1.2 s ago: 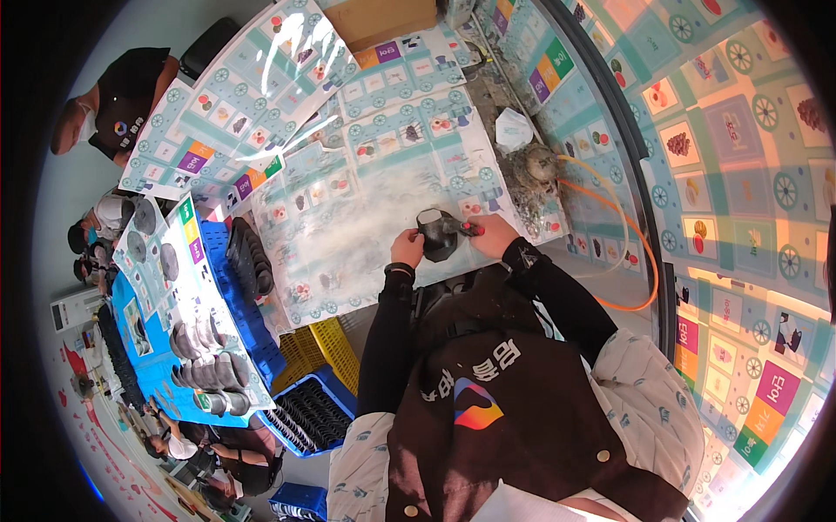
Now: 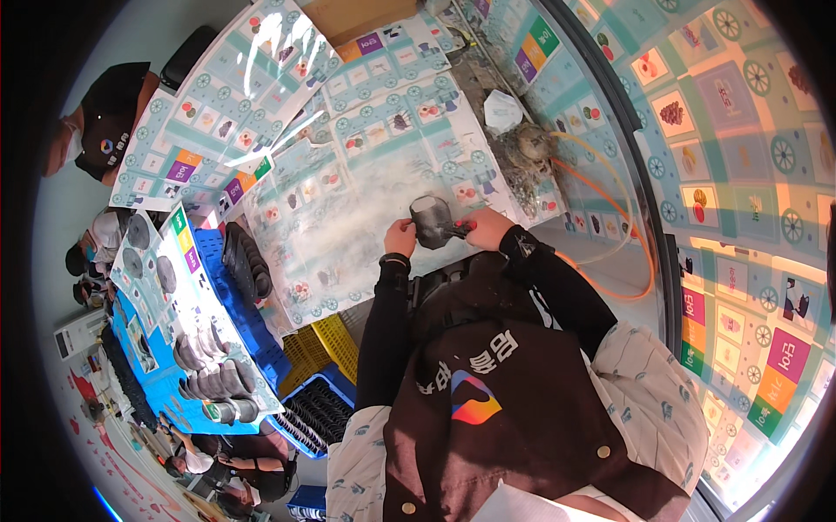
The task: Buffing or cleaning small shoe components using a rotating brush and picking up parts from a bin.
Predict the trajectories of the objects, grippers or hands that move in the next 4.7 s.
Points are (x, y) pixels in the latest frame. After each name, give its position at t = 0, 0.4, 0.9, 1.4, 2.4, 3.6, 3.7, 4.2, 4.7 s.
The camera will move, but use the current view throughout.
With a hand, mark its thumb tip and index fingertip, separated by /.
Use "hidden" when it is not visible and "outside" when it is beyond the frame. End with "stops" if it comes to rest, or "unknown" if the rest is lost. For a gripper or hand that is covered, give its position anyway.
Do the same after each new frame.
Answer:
red-handled spray gun with orange hose: (462, 227) (463, 234) (461, 226) (444, 211) (444, 205) (443, 215) (444, 212) (446, 218) (459, 207)
left hand: (413, 220)/(409, 217) (417, 219)/(411, 217) (412, 223)/(403, 219) (391, 233)/(386, 228) (375, 243)/(374, 239) (374, 246)/(374, 242) (374, 246)/(373, 242) (373, 246)/(373, 242) (394, 218)/(382, 220)
right hand: (469, 229)/(465, 223) (472, 237)/(471, 237) (467, 238)/(464, 229) (449, 217)/(446, 214) (453, 211)/(452, 211) (448, 220)/(446, 219) (449, 218)/(447, 218) (454, 227)/(456, 224) (471, 211)/(474, 211)

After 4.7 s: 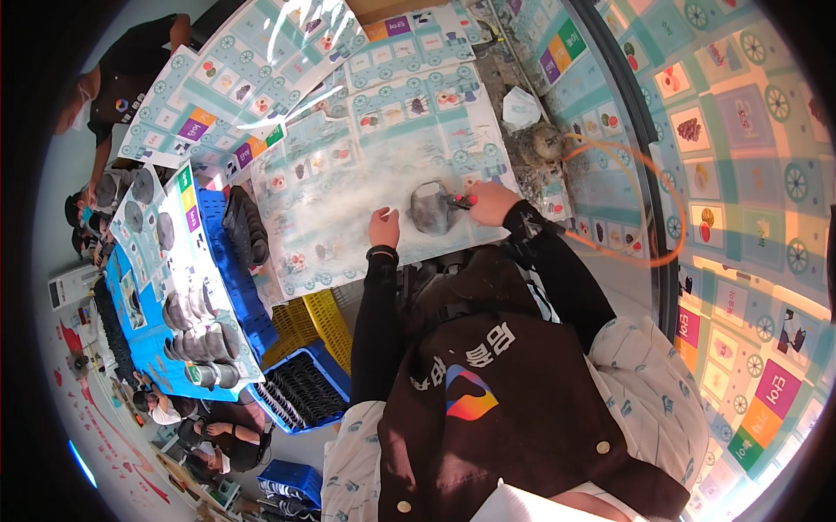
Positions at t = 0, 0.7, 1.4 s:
dark gray curved shoe piece: (431, 209) (383, 211) (186, 341)
red-handled spray gun with orange hose: (462, 201) (518, 213) hidden
left hand: (396, 205)/(384, 206) (414, 217)/(360, 198) (240, 316)/(200, 317)
right hand: (474, 206)/(477, 207) (528, 212)/(528, 190) (447, 227)/(441, 213)

